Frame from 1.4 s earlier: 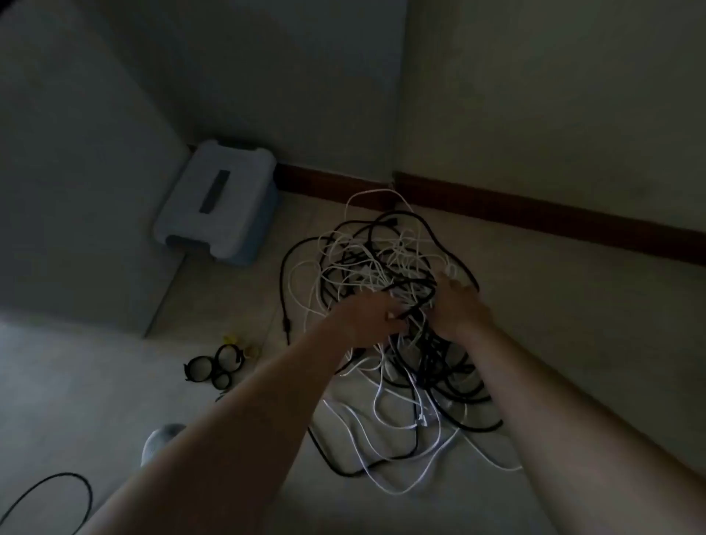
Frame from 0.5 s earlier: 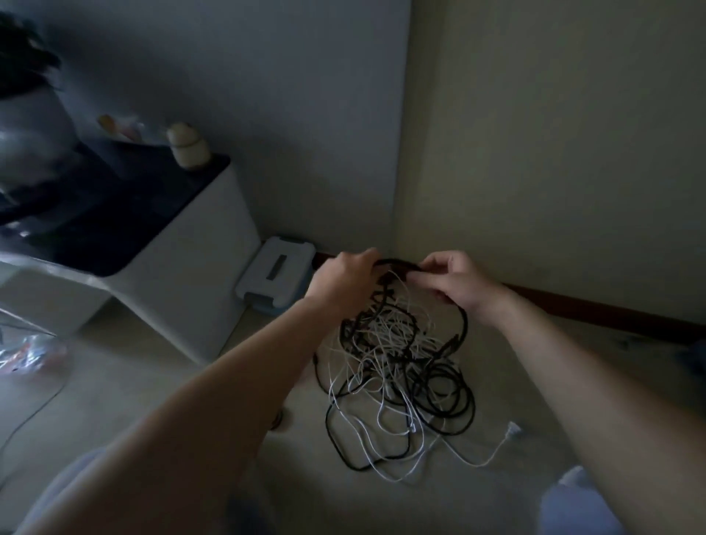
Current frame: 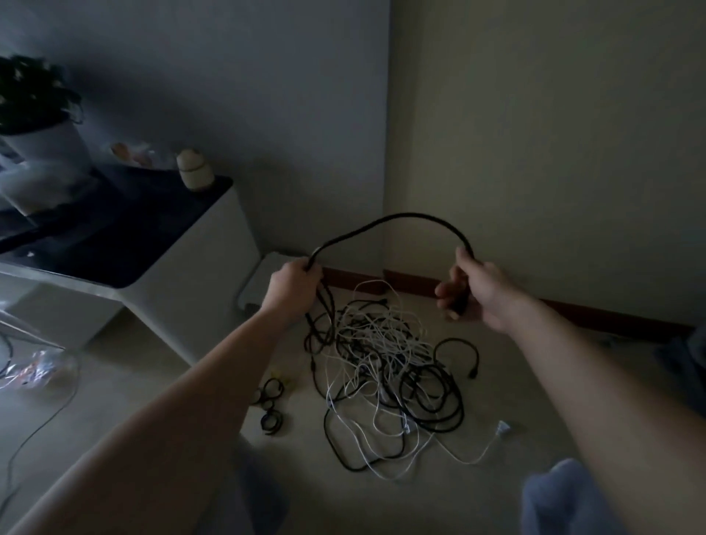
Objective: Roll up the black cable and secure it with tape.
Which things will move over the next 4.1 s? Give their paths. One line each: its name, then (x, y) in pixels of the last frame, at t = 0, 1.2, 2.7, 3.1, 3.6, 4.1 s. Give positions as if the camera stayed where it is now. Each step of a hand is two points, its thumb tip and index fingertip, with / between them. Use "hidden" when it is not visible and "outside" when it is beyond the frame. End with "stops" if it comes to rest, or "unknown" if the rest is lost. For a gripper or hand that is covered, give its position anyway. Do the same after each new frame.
thick black cable: (381, 309) (394, 313) (415, 350) (415, 345) (387, 317) (389, 315)
left hand: (317, 266)/(320, 279) (370, 245)/(384, 264) (384, 255)/(375, 302) (391, 291)/(374, 327) (369, 245)/(354, 273) (374, 245)/(361, 277)
right hand: (456, 247)/(452, 280) (398, 272)/(388, 249) (377, 302)/(375, 284) (406, 264)/(409, 266) (393, 279)/(393, 288) (411, 250)/(412, 256)

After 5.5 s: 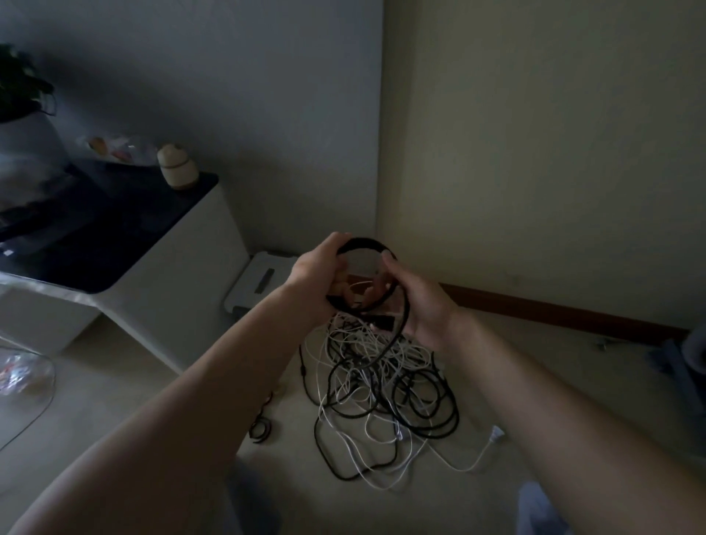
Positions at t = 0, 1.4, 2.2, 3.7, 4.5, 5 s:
thick black cable: (377, 311) (382, 356) (391, 339) (390, 344) (389, 315) (381, 305)
left hand: (349, 237)/(352, 255) (388, 257)/(381, 263) (349, 262)/(352, 283) (396, 254)/(375, 302) (355, 258)/(371, 284) (350, 232)/(366, 274)
right hand: (374, 257)/(374, 290) (390, 232)/(357, 272) (384, 271)/(380, 295) (378, 281)/(378, 273) (427, 249)/(405, 286) (379, 261)/(377, 270)

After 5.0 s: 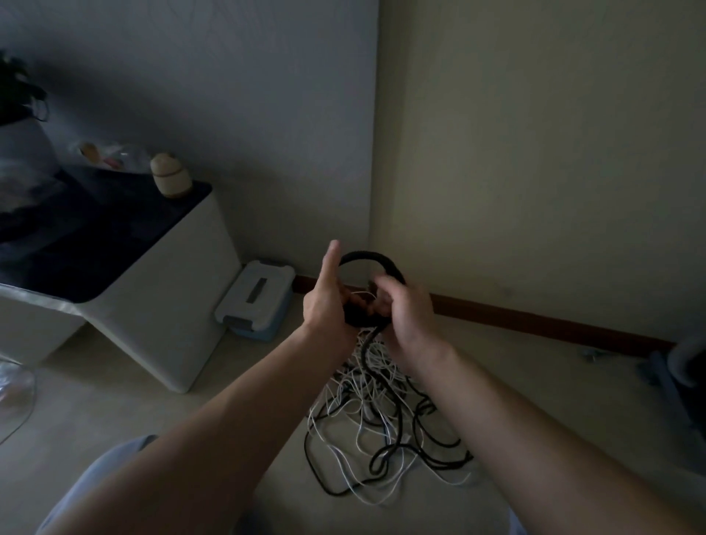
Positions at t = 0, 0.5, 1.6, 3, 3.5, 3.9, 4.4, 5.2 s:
thick black cable: (373, 318) (380, 320) (387, 340) (383, 312) (383, 346) (382, 313) (376, 293) (391, 331)
left hand: (343, 245)/(358, 287) (343, 249)/(380, 286) (373, 250)/(382, 290) (330, 271)/(352, 285) (392, 264)/(385, 300) (381, 241)/(375, 276) (343, 234)/(353, 267) (398, 254)/(377, 300)
right hand: (371, 274)/(369, 283) (413, 271)/(382, 290) (382, 261)/(385, 297) (394, 266)/(400, 291) (399, 269)/(390, 293) (420, 238)/(396, 269) (373, 287)/(379, 286) (395, 281)/(405, 287)

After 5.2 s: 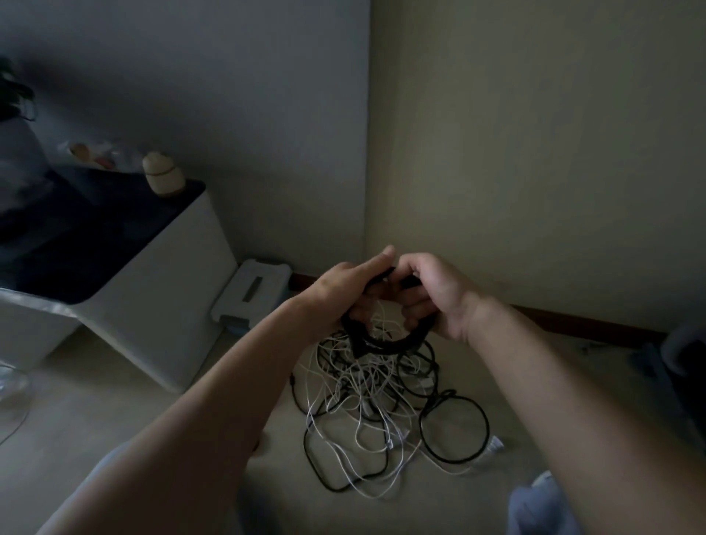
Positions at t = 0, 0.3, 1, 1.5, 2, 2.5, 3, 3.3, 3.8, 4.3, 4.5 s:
thick black cable: (388, 325) (381, 297) (380, 295) (376, 342) (376, 294) (380, 294) (394, 341) (389, 324) (390, 293) (362, 261) (360, 264)
left hand: (394, 248)/(374, 294) (358, 229)/(345, 268) (336, 257)/(358, 271) (402, 270)/(370, 309) (345, 226)/(350, 268) (338, 255)/(362, 282) (398, 267)/(384, 312) (388, 255)/(370, 294) (362, 225)/(356, 269) (309, 214)/(326, 257) (303, 229)/(333, 265)
right hand: (391, 275)/(401, 281) (381, 271)/(384, 280) (394, 250)/(386, 265) (367, 293)/(377, 285) (423, 246)/(412, 281) (382, 265)/(389, 291) (381, 307)/(376, 312) (386, 282)/(395, 279) (422, 245)/(418, 293) (400, 270)/(409, 293) (381, 251)/(391, 272)

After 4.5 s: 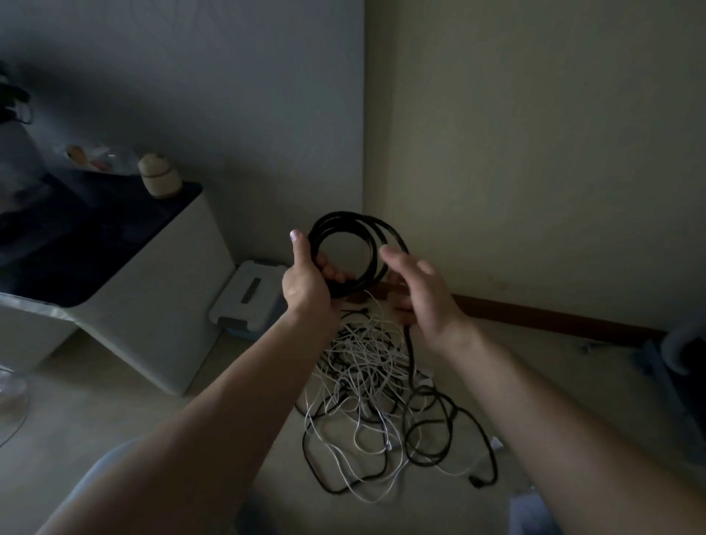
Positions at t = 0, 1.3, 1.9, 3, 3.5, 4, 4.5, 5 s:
thick black cable: (355, 265) (369, 311) (355, 271) (377, 291) (389, 332) (371, 275) (383, 279) (398, 334)
left hand: (298, 231)/(327, 266) (367, 274)/(364, 278) (336, 238)/(333, 247) (357, 269)/(338, 243) (382, 291)/(376, 300) (345, 245)/(342, 258) (367, 276)/(375, 286) (384, 310)/(387, 291)
right hand: (375, 252)/(387, 272) (375, 283)/(385, 286) (377, 293)/(414, 298) (383, 256)/(388, 276) (373, 282)/(381, 283) (383, 272)/(386, 282) (392, 254)/(403, 272) (383, 302)/(383, 288)

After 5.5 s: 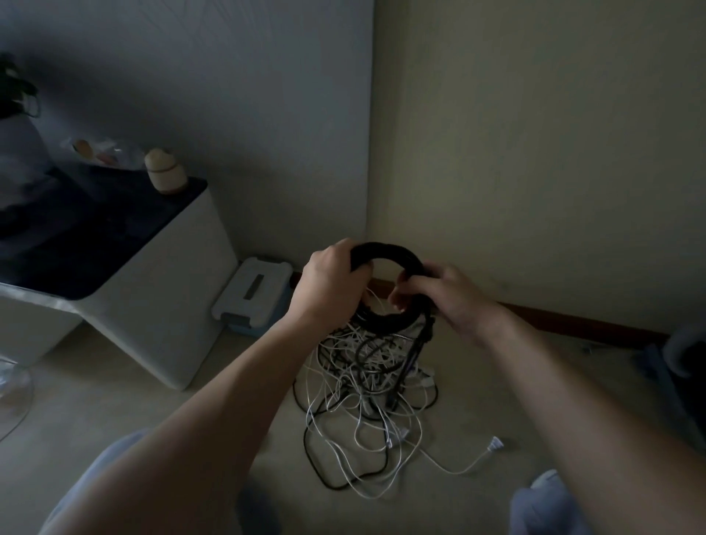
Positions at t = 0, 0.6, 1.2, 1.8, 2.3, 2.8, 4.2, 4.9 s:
thick black cable: (388, 293) (381, 284) (370, 304) (362, 300) (321, 265) (353, 281) (382, 308) (381, 279)
left hand: (366, 261)/(370, 259) (356, 265)/(361, 278) (361, 279)/(376, 266) (349, 275)/(365, 263) (286, 241)/(304, 237) (332, 256)/(354, 251) (371, 281)/(379, 223) (352, 259)/(356, 253)
right hand: (395, 285)/(395, 286) (398, 273)/(399, 280) (376, 301)/(385, 291) (407, 266)/(399, 267) (497, 330)/(495, 343) (391, 264)/(374, 263) (364, 281)/(361, 286) (387, 279)/(390, 276)

